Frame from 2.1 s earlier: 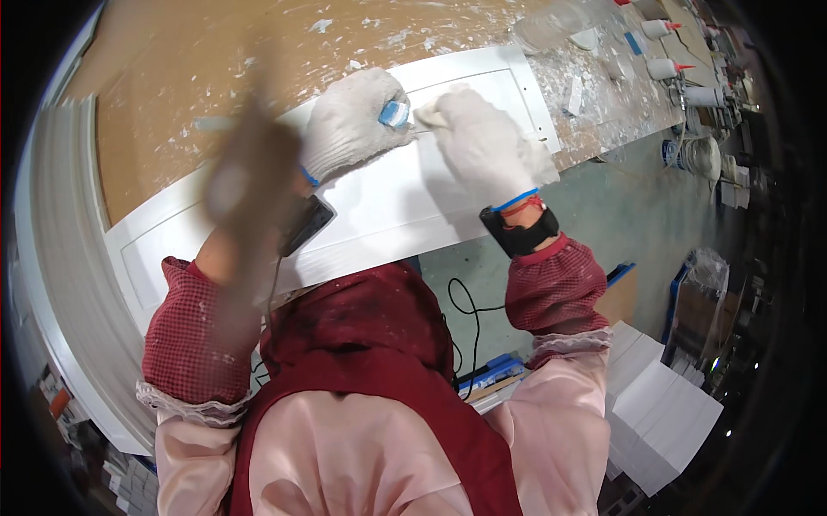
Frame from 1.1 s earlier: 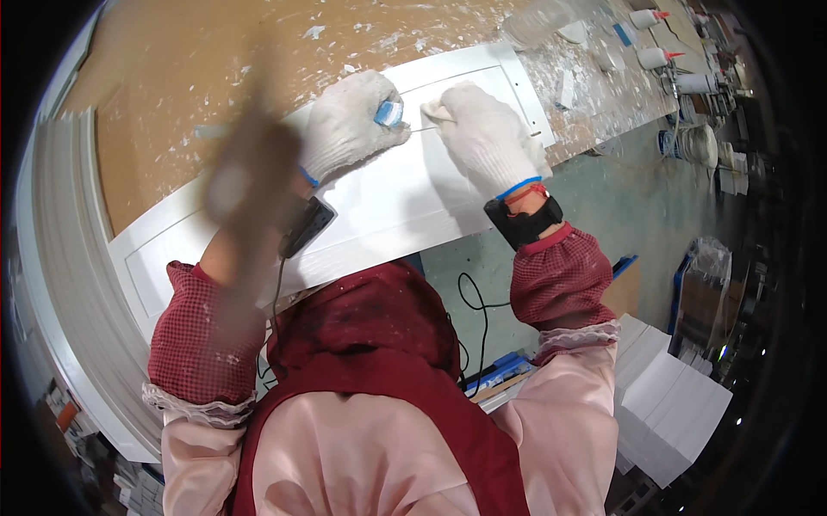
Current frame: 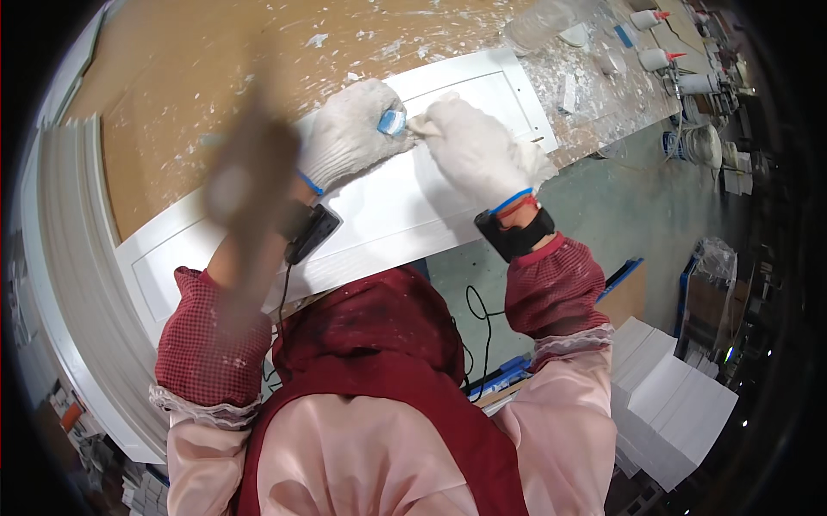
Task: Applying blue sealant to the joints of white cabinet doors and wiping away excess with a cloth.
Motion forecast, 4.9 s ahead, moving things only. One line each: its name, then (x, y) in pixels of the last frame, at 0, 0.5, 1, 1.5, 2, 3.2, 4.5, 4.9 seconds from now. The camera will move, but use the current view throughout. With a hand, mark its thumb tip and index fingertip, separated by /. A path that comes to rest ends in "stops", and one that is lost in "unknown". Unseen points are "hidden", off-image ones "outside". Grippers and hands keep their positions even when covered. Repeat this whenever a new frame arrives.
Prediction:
off-white cloth: (481, 144) (483, 138) (477, 142) (505, 166) (492, 156) (532, 143) (512, 173) (534, 153)
right hand: (421, 125)/(432, 126) (437, 116)/(448, 118) (431, 124)/(443, 122) (507, 138)/(508, 113) (476, 158)/(477, 154) (444, 98)/(445, 92) (458, 151)/(460, 146) (442, 113)/(444, 107)

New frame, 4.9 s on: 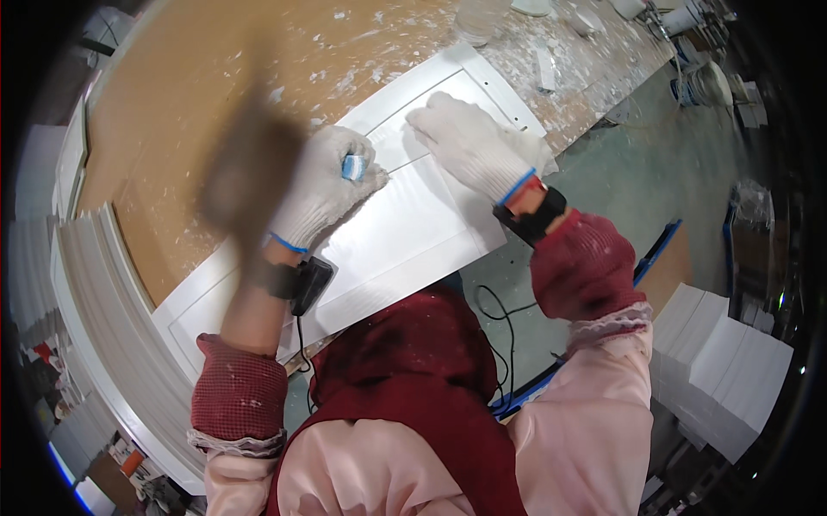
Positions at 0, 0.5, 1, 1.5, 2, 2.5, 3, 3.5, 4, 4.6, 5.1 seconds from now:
small blue sealant container: (353, 166) (361, 164) (359, 165) (361, 168) (361, 166) (362, 165) (361, 163) (364, 159) (373, 156) (377, 146) (379, 145)
off-white cloth: (523, 148) (524, 158) (501, 166) (479, 194) (474, 192) (482, 244) (490, 253) (498, 292) (485, 271) (490, 262) (460, 293)
left hand: (379, 176)/(359, 164) (379, 174)/(359, 161) (383, 176)/(363, 162) (383, 174)/(363, 162) (382, 174)/(364, 159) (383, 175)/(363, 161) (379, 175)/(361, 161) (383, 169)/(363, 156) (386, 168)/(366, 154) (390, 164)/(370, 147) (391, 161)/(371, 142)
right hand: (416, 133)/(418, 125) (415, 146)/(413, 142) (476, 109)/(474, 98) (460, 195)/(453, 184) (448, 183)/(451, 177) (461, 197)/(458, 193) (468, 213)/(464, 206) (498, 253)/(491, 240) (484, 237)/(479, 228) (484, 211)/(477, 193) (470, 250)/(463, 230)

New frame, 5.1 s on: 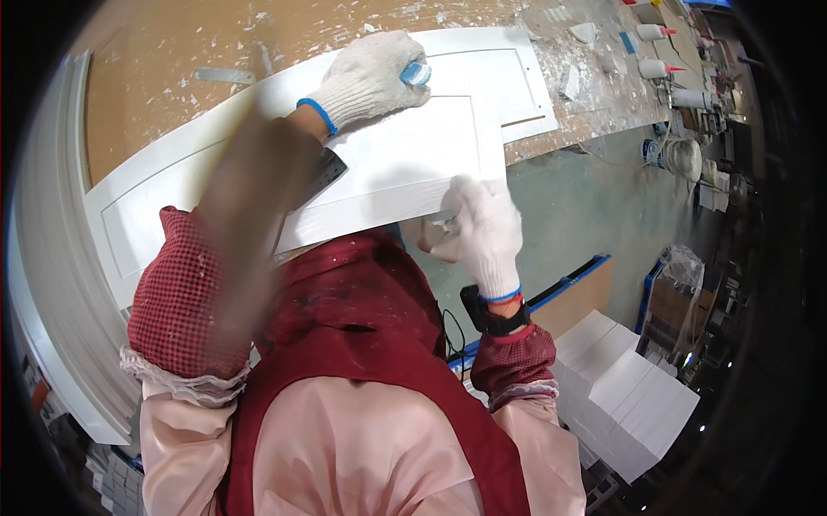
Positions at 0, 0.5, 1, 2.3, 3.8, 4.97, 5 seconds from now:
small blue sealant container: (415, 74) (412, 72) (412, 73) (393, 73) (401, 75) stops
off-white cloth: (439, 237) (450, 219) (463, 239) (467, 203) (493, 179) (468, 253) (472, 257)
right hand: (461, 199)/(460, 178) (462, 181)/(459, 165) (485, 214)/(494, 198) (495, 182)/(496, 166) (499, 129)/(495, 119) (500, 221)/(498, 206) (502, 222)/(500, 206)

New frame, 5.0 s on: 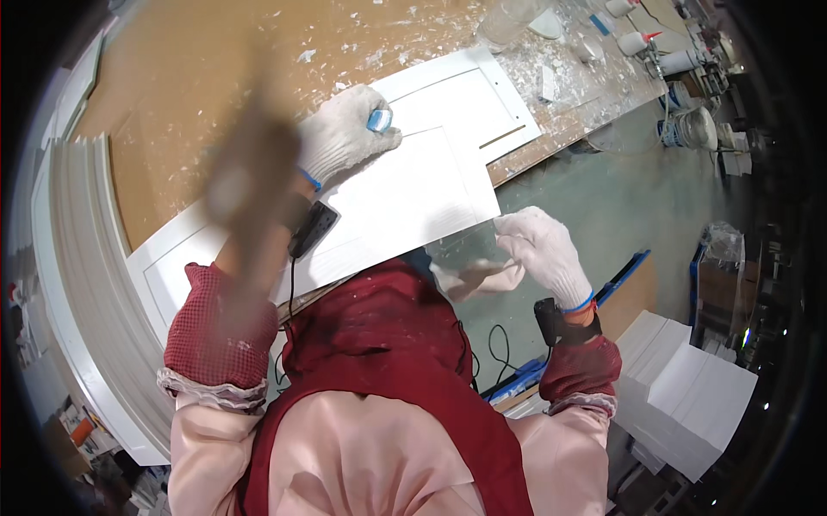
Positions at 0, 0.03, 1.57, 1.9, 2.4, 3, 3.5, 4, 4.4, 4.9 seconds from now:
small blue sealant container: (379, 119) (379, 118) (502, 250) (500, 214) (485, 197) (485, 195) (486, 154) (465, 120) (468, 120) (460, 112)
off-white cloth: (481, 276) (484, 280) (296, 61) stops
left hand: (391, 135)/(374, 118) (391, 133)/(374, 116) (399, 293)/(402, 245) (383, 259)/(391, 221) (383, 234)/(394, 215) stops
right hand: (500, 239)/(497, 225) (501, 240)/(497, 225) (488, 262)/(495, 233) (490, 214)/(497, 186) (475, 196)/(480, 173) (478, 198)/(481, 177) (474, 155)/(479, 133) (449, 122)/(459, 102) (449, 121)/(461, 104) (446, 112)/(455, 101)

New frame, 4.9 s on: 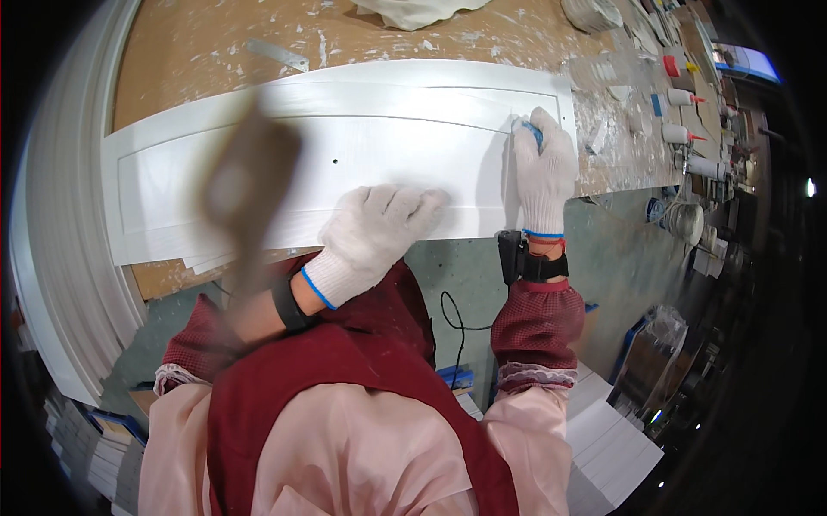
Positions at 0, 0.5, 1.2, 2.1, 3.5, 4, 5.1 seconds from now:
small blue sealant container: (530, 133) (531, 110) (575, 140) (571, 190) (466, 257) (487, 230) (51, 230)
white cabinet door: (335, 168) (337, 167) (337, 164) (338, 165) (303, 180) (317, 204) hidden
left hand: (410, 218)/(435, 197) (412, 217)/(430, 199) (409, 216)/(433, 200) (388, 229)/(422, 201) (219, 185)/(191, 156) (143, 298)/(166, 254) (77, 404)/(87, 375)
right hand: (519, 127)/(528, 120) (524, 103)/(532, 91) (561, 131)/(570, 125) (563, 185)/(570, 173) (461, 262)/(459, 238) (488, 238)/(489, 214) (56, 238)/(53, 211)

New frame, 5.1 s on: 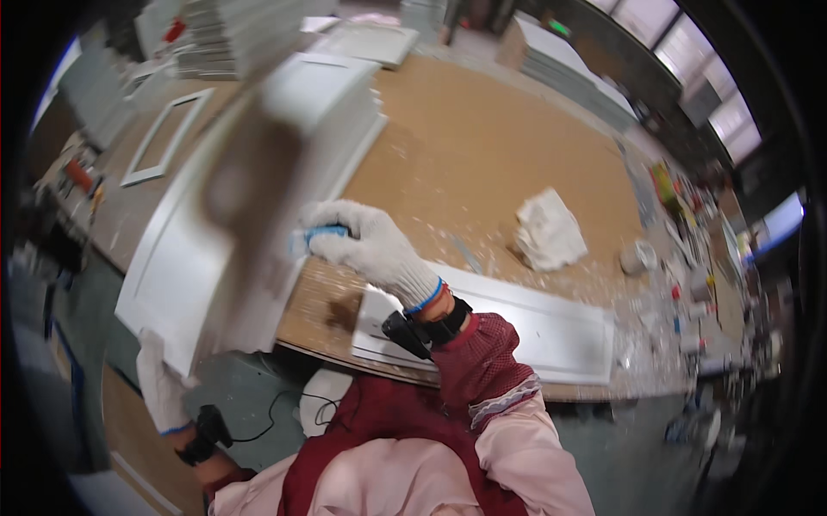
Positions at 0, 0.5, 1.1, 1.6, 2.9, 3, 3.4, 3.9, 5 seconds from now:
small blue sealant container: (320, 236) (532, 379) (568, 268) stops
white cabinet door: (213, 193) (212, 240) stops
white cabinet door with slot: (498, 329) (498, 329) (484, 331) (453, 336) (450, 338) (448, 339) (465, 341) (452, 331) (439, 330)
flat metal scraper: (465, 254) (465, 254) (465, 254) (457, 240) (519, 288) hidden hidden hidden hidden
left hand: (144, 330)/(171, 329) (427, 382)/(444, 347) (459, 369)/(469, 355) (445, 376)/(452, 366) (421, 380)/(430, 365) (423, 381)/(432, 369) (442, 388)/(444, 381) (415, 391)/(421, 380) (331, 366)/(339, 354)
right hand: (311, 242)/(303, 222) (526, 388)/(536, 364) (491, 273)/(496, 261) (470, 255)/(472, 254) (513, 296)/(520, 296) (494, 295)/(503, 294) (392, 293)/(395, 291) (366, 304)/(371, 302) (374, 333)/(377, 327)

